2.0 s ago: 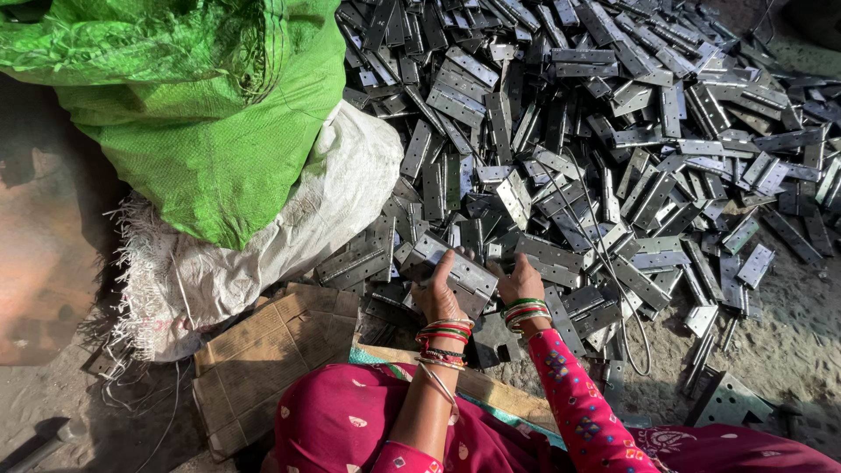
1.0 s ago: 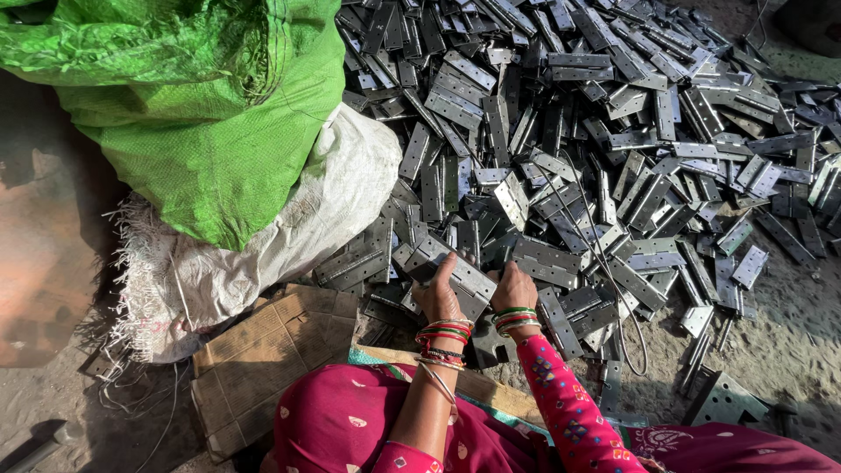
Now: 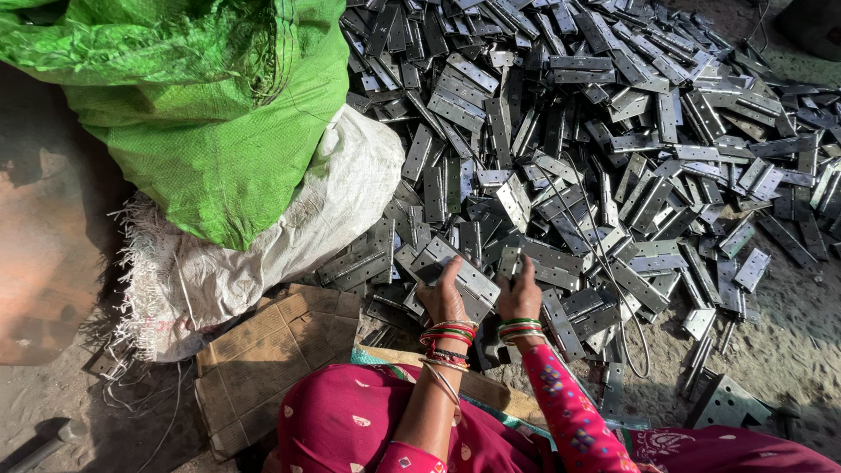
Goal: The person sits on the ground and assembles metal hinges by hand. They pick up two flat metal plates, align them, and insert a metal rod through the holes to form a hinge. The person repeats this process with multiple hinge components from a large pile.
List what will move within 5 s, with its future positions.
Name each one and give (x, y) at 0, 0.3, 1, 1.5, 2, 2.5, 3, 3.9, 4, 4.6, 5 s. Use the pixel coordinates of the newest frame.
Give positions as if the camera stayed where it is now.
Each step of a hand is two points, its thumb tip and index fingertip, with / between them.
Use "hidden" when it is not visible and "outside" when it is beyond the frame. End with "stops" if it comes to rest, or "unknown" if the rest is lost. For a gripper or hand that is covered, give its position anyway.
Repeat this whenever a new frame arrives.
stack of metal hinges: (456, 277) (458, 276) (462, 280) (470, 281) (487, 284) (433, 272) (435, 275) (441, 276) (439, 276) (448, 278) (450, 282)
dark metal hinge: (509, 263) (545, 252) (511, 318) (530, 268) hidden hidden hidden hidden hidden hidden hidden
dark metal hinge: hidden hidden hidden hidden hidden hidden hidden (494, 316) (490, 313) (515, 301) (507, 330)
left hand: (455, 258)/(422, 276) (458, 258)/(425, 274) (461, 264)/(428, 277) (464, 260)/(466, 252) (484, 261)/(479, 264) (411, 247)/(414, 248) (420, 248)/(418, 251) (426, 252)/(424, 255) (427, 252)/(426, 259) (438, 255)/(420, 269) (441, 259)/(442, 258)
right hand: (502, 279)/(525, 254) (544, 264)/(566, 240) (514, 335)/(530, 314) (521, 277)/(532, 243) (495, 303)/(503, 283) (460, 309)/(479, 296) (453, 325)/(459, 313) (485, 331)/(502, 299) (488, 333)/(504, 304) (509, 312)/(525, 298) (503, 324)/(527, 307)

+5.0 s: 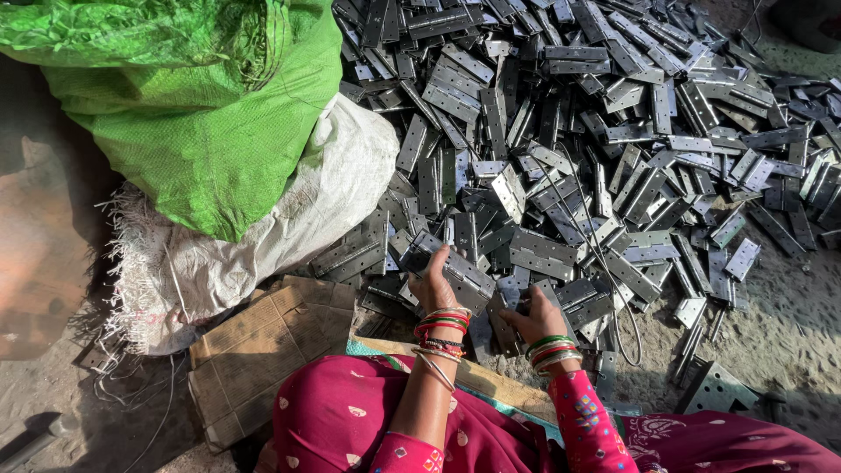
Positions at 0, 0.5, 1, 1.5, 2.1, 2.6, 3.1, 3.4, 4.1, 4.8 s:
stack of metal hinges: (449, 272) (456, 271) (469, 278) (487, 286) (509, 293) (519, 274) (519, 278) (522, 281) (513, 279) (514, 280)
dark metal hinge: (507, 319) (510, 321) (533, 300) (549, 281) hidden hidden hidden hidden hidden hidden
large steel bolt used as a hammer: (557, 349) (557, 349) (557, 349) (557, 349) (557, 349) (557, 349) (548, 324) (551, 327) (551, 321) (584, 285)
left hand: (439, 249)/(441, 248) (447, 248)/(423, 266) (466, 249)/(458, 250) (484, 251)/(487, 248) (512, 269)/(509, 262) (540, 279)/(516, 257) (541, 282)/(517, 264) (544, 287)/(522, 271) (536, 286)/(516, 272) (531, 287)/(506, 264)
right hand: (503, 313)/(528, 296) (507, 309)/(528, 294) (538, 282)/(537, 274) (574, 269)/(572, 261) (531, 278)/(539, 262) (566, 268)/(569, 271) (542, 337)/(559, 322) (544, 343)/(557, 329) (534, 329)/(555, 320) (557, 328)/(551, 316)

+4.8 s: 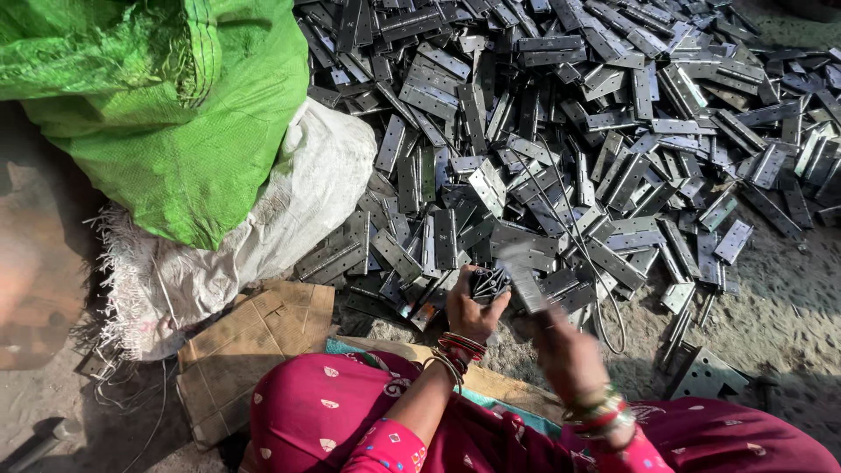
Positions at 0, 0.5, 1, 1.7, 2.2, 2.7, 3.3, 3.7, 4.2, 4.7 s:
stack of metal hinges: (489, 284) (486, 282) (488, 282) (485, 289) (468, 276) (495, 302) (514, 311) (719, 350) hidden hidden
large steel bolt used as a hammer: (530, 292) (607, 288) (582, 273) (532, 292) (536, 345) stops
left hand: (506, 290)/(481, 268) (506, 285)/(485, 271) (505, 289)/(484, 274) (508, 295)/(485, 275) (487, 282)/(467, 272) (474, 283)/(480, 282) (468, 264)/(505, 278) (455, 246)/(507, 271) (495, 268)/(504, 277) (471, 288)/(473, 286)
right hand: (531, 330)/(526, 318) (587, 325)/(590, 296) (574, 328)/(580, 301) (535, 321)/(544, 316) (522, 324)/(534, 312) (526, 319)/(512, 310) (528, 347)/(514, 330) (716, 390)/(691, 366) outside (652, 331)/(639, 327)

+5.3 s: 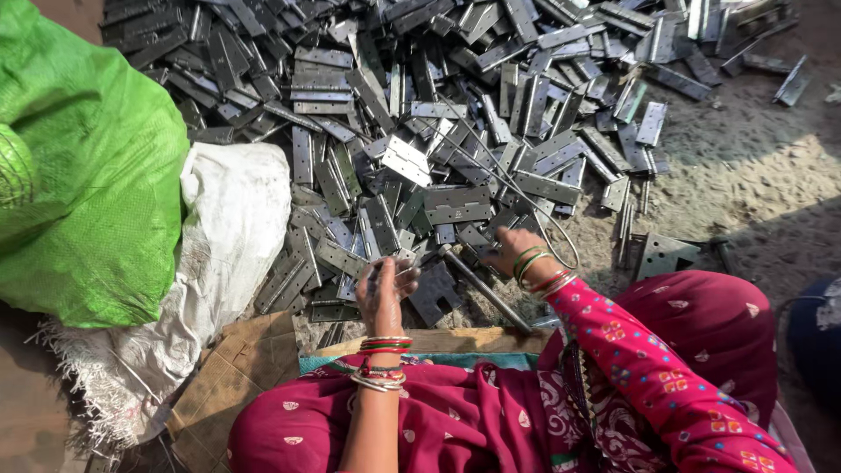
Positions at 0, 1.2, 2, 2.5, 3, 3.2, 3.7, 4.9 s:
small stack of metal hinges: (499, 230) (427, 259) (415, 264) (418, 273) (416, 292) stops
dark metal hinge: (488, 241) (488, 241) (488, 241) (488, 241) (488, 241) (480, 242) (477, 243) (469, 244)
left hand: (385, 260)/(394, 259) (410, 259)/(408, 260) (407, 255)/(393, 252) (397, 258)/(392, 254) (405, 260)/(405, 264) (402, 265)/(405, 264) stops
right hand: (484, 258)/(502, 238) (446, 278)/(449, 260) (426, 282)/(425, 260) (434, 271)/(428, 261) (467, 241)/(472, 228) (487, 267)/(473, 237) (481, 262)/(478, 236) (480, 247)/(481, 247)

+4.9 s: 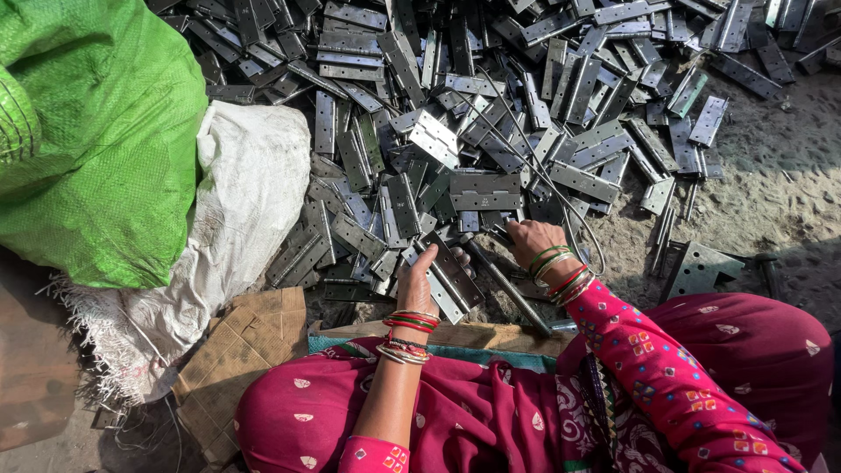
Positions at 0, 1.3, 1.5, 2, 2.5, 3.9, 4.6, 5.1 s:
small stack of metal hinges: (443, 279) (425, 275) (435, 276) (436, 280) (434, 271) (443, 278) (441, 268) (446, 262)
dark metal hinge: (506, 234) (484, 246) (478, 218) (477, 224) (481, 241) (487, 222) hidden hidden
left hand: (434, 247)/(445, 247) (419, 247)/(396, 251) (423, 243)/(412, 238) (419, 240)/(419, 236) (432, 255)/(423, 246) (424, 233)/(441, 238) (436, 242)/(407, 251) (437, 241)/(408, 254)
right hand: (516, 238)/(517, 238) (480, 251)/(478, 240) (483, 246)/(481, 233) (481, 248)/(480, 234) (450, 305)/(449, 270) (471, 242)/(470, 237) (456, 279)/(457, 271) (456, 266)/(462, 263)

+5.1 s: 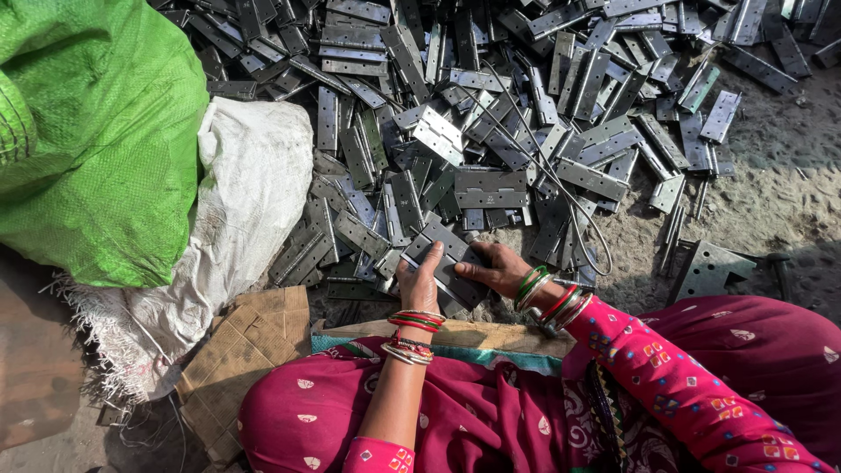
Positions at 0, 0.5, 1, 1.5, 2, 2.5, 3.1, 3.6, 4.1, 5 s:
small stack of metal hinges: (447, 264) (446, 265) (443, 267) (438, 267) (429, 271) (426, 276) (429, 271) (420, 268) (426, 267) (412, 271)
open grey metal hinge: (490, 189) (490, 189) (490, 189) (490, 189) (490, 189) (487, 191) (483, 208) hidden hidden hidden
folded grey metal hinge: (591, 180) (591, 180) (591, 180) (591, 180) (591, 180) (591, 180) (591, 180) (616, 187) (586, 184) (411, 250)
left hand: (437, 243)/(408, 255) (438, 242)/(418, 248) (431, 242)/(405, 261) (419, 243)/(405, 249) (404, 239)/(426, 235) (408, 241)/(424, 241) (408, 238)/(425, 238) (410, 241)/(416, 239) (417, 241)/(421, 239) (408, 239)/(427, 240)
right hand: (457, 268)/(463, 265) (456, 270)/(468, 265) (455, 273)/(468, 261) (490, 220)/(501, 225) (506, 227)/(516, 194) (500, 214)/(516, 173) (495, 206)/(504, 208) (550, 179)/(571, 164) (582, 200)/(598, 186) (431, 272)/(432, 265)

